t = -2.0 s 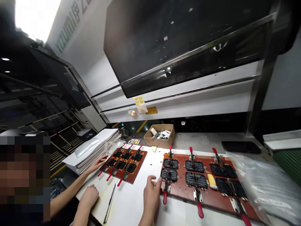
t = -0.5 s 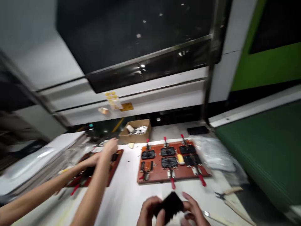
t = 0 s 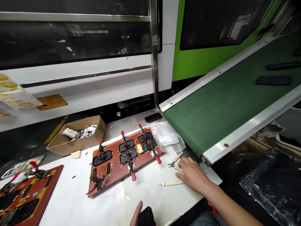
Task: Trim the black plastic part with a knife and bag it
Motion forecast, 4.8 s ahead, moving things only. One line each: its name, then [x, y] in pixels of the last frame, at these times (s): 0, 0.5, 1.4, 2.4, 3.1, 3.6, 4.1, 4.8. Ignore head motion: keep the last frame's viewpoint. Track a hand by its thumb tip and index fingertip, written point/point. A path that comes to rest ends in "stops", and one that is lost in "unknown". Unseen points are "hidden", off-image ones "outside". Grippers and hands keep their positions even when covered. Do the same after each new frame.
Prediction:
black plastic part: [131, 217] outside outside outside [52, 171] outside outside outside
beige-handled cutting pliers: [175, 164] [152, 212] outside [177, 166] stops
cream-handled craft knife: [172, 183] [172, 183] [172, 183] [172, 183] [162, 212] outside outside outside
right hand: [177, 174]/[175, 172] [161, 222]/[153, 203] outside [175, 183]/[169, 177] unknown

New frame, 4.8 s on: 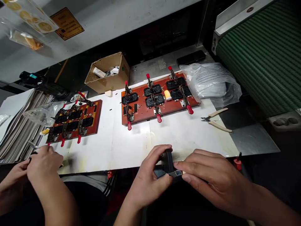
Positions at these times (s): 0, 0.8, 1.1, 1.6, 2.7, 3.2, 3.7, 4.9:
black plastic part: [168, 161] [171, 166] [176, 150] [171, 164] [174, 167] [156, 143] [160, 145] [159, 143]
cream-handled craft knife: [182, 173] [199, 157] [207, 162] [193, 165] [203, 134] stops
small yellow bottle: [167, 95] [167, 95] [167, 95] [167, 95] [167, 95] [163, 94] [168, 139] [167, 131]
left hand: [171, 174]/[172, 148] [181, 180]/[173, 150] [165, 154]/[162, 141] [174, 175]/[171, 148] [175, 180]/[176, 152] [156, 148]/[149, 132] [167, 157]/[156, 133] [165, 153]/[156, 133]
right hand: [187, 177]/[173, 166] [186, 165]/[186, 159] [186, 161]/[187, 160] [197, 169]/[182, 158] [192, 137]/[187, 133] [163, 93]/[164, 91] [165, 141]/[164, 137] [162, 138]/[163, 133]

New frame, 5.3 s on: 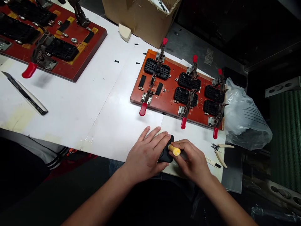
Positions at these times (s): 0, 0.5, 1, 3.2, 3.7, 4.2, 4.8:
black plastic part: [166, 151] [166, 148] [165, 149] [160, 204] [122, 198] [162, 205] [179, 189]
small yellow bottle: [174, 150] [174, 160] [176, 143] [201, 105] stops
red air blow gun: hidden hidden hidden [216, 218] [186, 197] [244, 217] [220, 193]
left hand: [168, 161]/[170, 137] [167, 160]/[170, 137] [166, 161]/[171, 137] [162, 215]/[161, 175] [119, 209]/[126, 176] [159, 221]/[168, 186] [182, 203]/[184, 161]
right hand: [173, 148]/[172, 144] [179, 161]/[172, 157] [178, 153]/[175, 150] [203, 210]/[205, 196] [181, 201]/[183, 196] [231, 213]/[231, 198] [213, 192]/[215, 187]

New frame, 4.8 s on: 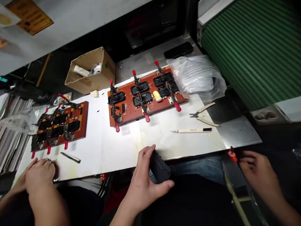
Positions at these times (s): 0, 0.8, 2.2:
left hand: [170, 178]/[155, 146] [146, 165]/[149, 157] [155, 156]/[159, 152]
right hand: [242, 159]/[243, 153] [193, 95]/[193, 87] [182, 151]/[182, 156]

